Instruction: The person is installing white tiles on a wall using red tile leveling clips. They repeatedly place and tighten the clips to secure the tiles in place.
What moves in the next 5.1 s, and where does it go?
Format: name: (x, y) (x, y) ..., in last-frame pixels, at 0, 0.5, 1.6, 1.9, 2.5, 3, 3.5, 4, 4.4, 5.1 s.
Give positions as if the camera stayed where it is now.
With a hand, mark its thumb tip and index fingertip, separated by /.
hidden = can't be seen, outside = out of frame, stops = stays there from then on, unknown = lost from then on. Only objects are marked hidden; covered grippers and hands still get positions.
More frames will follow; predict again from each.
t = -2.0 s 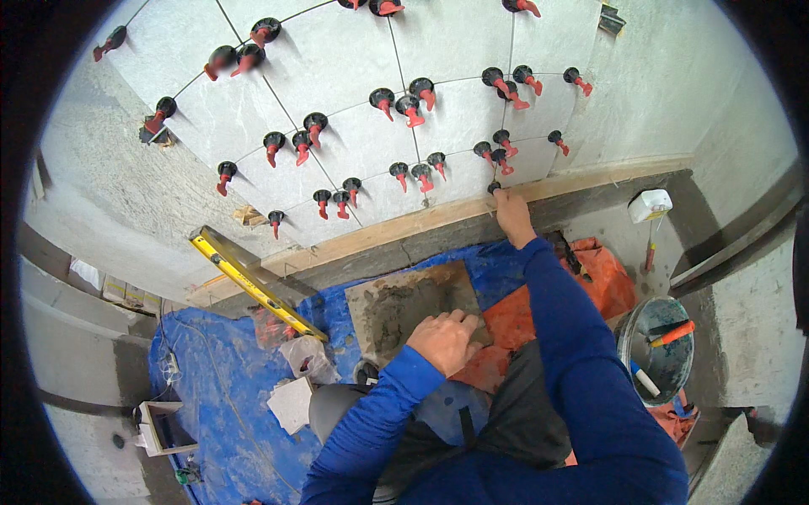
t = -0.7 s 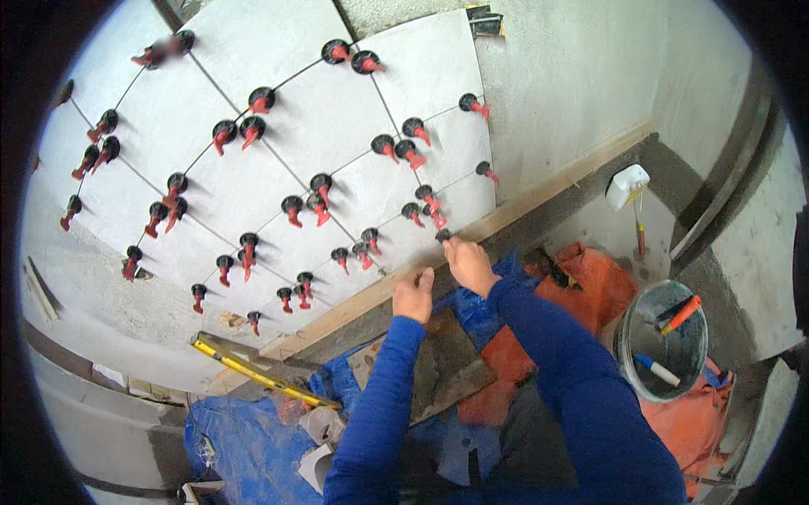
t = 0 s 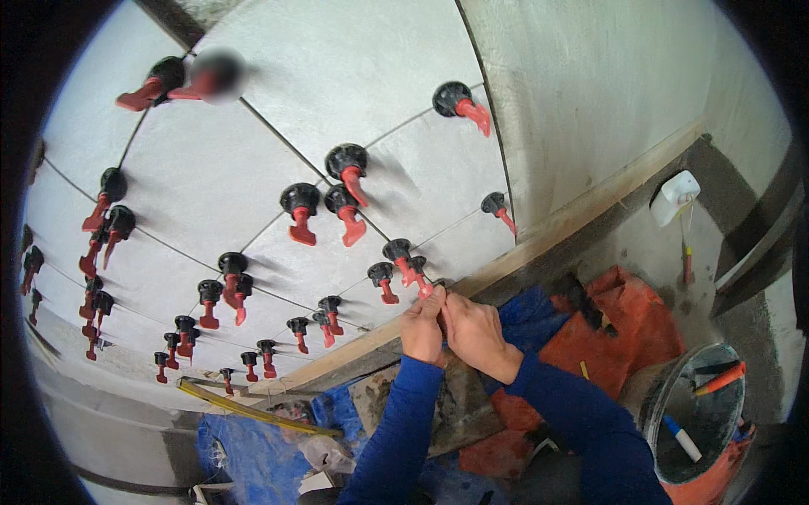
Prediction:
left hand: (435, 287)/(445, 296) (438, 292)/(449, 305) (445, 286)/(446, 310) (446, 287)/(451, 310) (445, 287)/(459, 301) (445, 287)/(454, 305) (450, 293)/(457, 313) (449, 299)/(447, 310) (444, 303)/(451, 320) (443, 301)/(449, 319)
right hand: (442, 309)/(450, 308) (445, 304)/(450, 309) (453, 295)/(451, 312) (457, 298)/(455, 315) (505, 296)/(500, 318) (514, 306)/(514, 327) (512, 311)/(512, 331) (486, 309)/(487, 326) (451, 297)/(456, 305) (449, 297)/(454, 308)

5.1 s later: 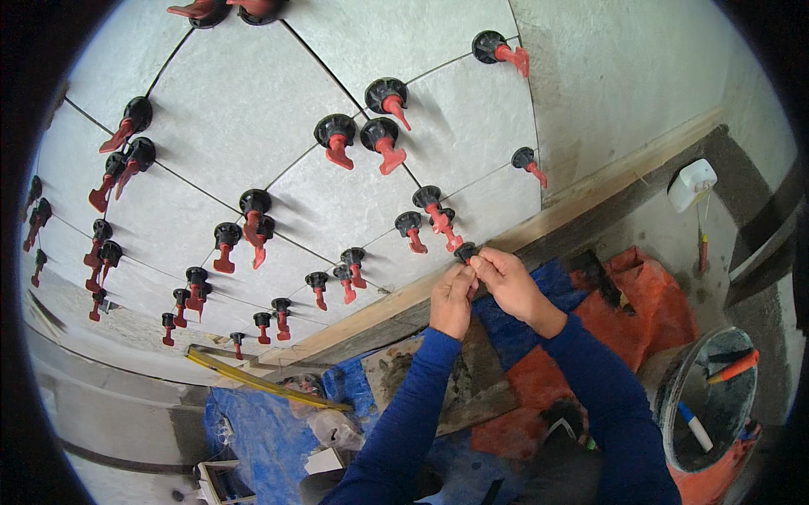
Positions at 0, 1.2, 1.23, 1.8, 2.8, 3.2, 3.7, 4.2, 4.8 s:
left hand: (466, 264)/(472, 284) (478, 273)/(481, 257) (478, 273)/(482, 258) (471, 275)/(478, 268) (467, 275)/(472, 257) (464, 279)/(471, 272) (397, 448)/(406, 433) (406, 466)/(409, 444) (408, 465)/(407, 443)

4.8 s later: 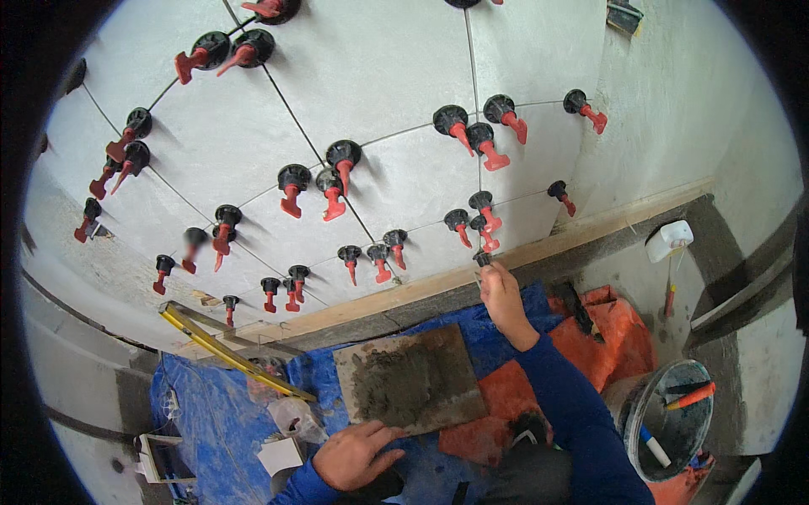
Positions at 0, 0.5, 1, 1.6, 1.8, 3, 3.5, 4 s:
left hand: (403, 456)/(402, 434) (406, 464)/(405, 440) (399, 460)/(401, 438) (397, 459)/(399, 435) (398, 462)/(399, 439) (391, 452)/(387, 431) (383, 452)/(380, 432) (380, 456)/(377, 435)
right hand: (485, 267)/(485, 283) (487, 267)/(480, 283) (473, 262)/(477, 277) (476, 266)/(479, 276) (480, 262)/(487, 270) (490, 223)/(482, 241) (496, 218)/(483, 233) (481, 221)/(494, 226)

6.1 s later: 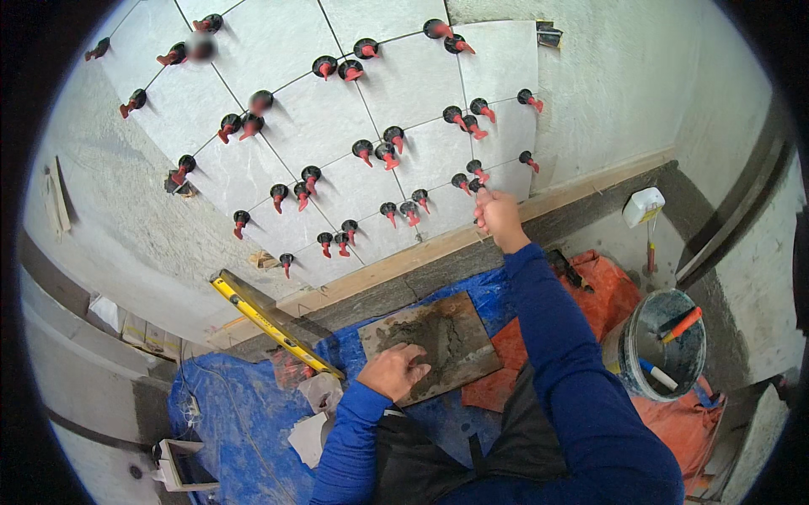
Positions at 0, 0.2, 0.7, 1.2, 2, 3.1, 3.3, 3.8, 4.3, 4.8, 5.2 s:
red and black tile leveling clip: (479, 188) (478, 189) (479, 187) (478, 186) (479, 187) (479, 186) (479, 187) (479, 186) (487, 221) (470, 301) (471, 316)
left hand: (428, 370)/(420, 356) (429, 368)/(423, 355) (430, 367)/(423, 353) (432, 366)/(427, 352) (434, 367)/(428, 352) (434, 367)/(428, 351) (434, 368)/(428, 353) (435, 363)/(429, 349) (443, 354)/(437, 339) (467, 309)/(462, 293) (459, 324)/(462, 301)
right hand: (479, 189)/(477, 201) (480, 187)/(478, 196) (480, 185)/(479, 197) (480, 182)/(483, 199) (483, 183)/(482, 197) (477, 190)/(483, 194) (483, 196)/(486, 197) (480, 181)/(478, 194) (495, 224)/(489, 234) (481, 314)/(481, 309) (483, 325)/(487, 320)

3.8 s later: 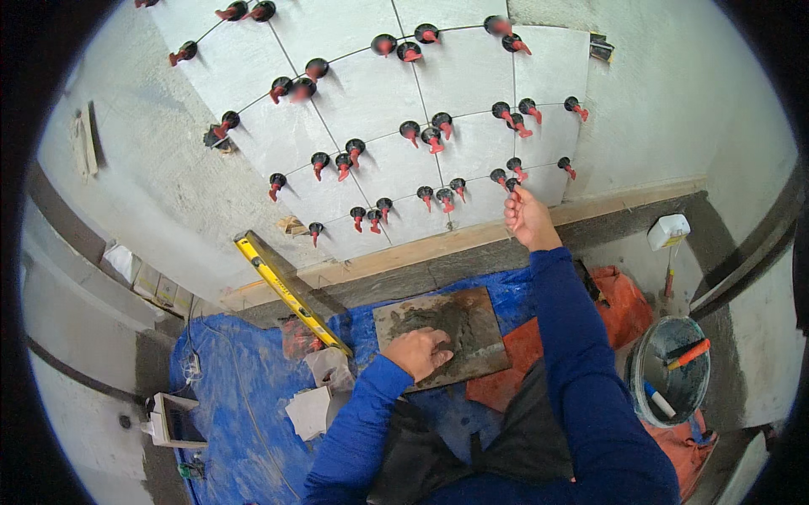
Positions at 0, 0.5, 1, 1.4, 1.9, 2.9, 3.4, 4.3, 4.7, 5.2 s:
red and black tile leveling clip: (514, 188) (519, 223) (493, 298) (493, 312) (611, 283) hidden hidden hidden hidden hidden
left hand: (448, 355)/(444, 340) (457, 347)/(453, 332) (490, 304)/(486, 289) (480, 318)/(485, 296) (452, 335)/(451, 288) (419, 353)/(420, 331) (433, 361)/(432, 338) (438, 368)/(436, 346) (449, 364)/(446, 341) (438, 250)/(442, 255)
right hand: (516, 184)/(512, 195) (526, 227)/(519, 236) (502, 312)/(503, 307) (503, 322)/(508, 318) (620, 301)/(620, 293) (645, 357)/(644, 348) (676, 350)/(677, 352) (546, 333)/(551, 329) (546, 228)/(545, 236) (456, 208)/(457, 215)

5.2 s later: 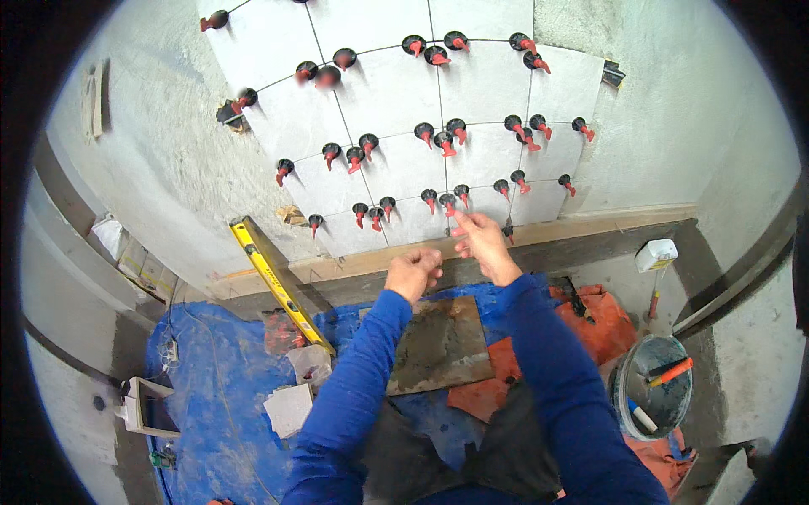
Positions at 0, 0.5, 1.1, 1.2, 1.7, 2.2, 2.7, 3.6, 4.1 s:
left hand: (437, 254)/(439, 259) (411, 244)/(418, 248) (406, 253)/(410, 257) (405, 253)/(408, 257) (408, 254)/(409, 258) (414, 253)/(413, 257) (435, 206)/(446, 214) (441, 207)/(458, 212) (439, 207)/(452, 213)
right hand: (457, 214)/(456, 222) (444, 213)/(442, 225) (452, 207)/(441, 216) (454, 206)/(441, 214) (454, 201)/(442, 208) (442, 199)/(448, 202) (446, 213)/(442, 226) stops

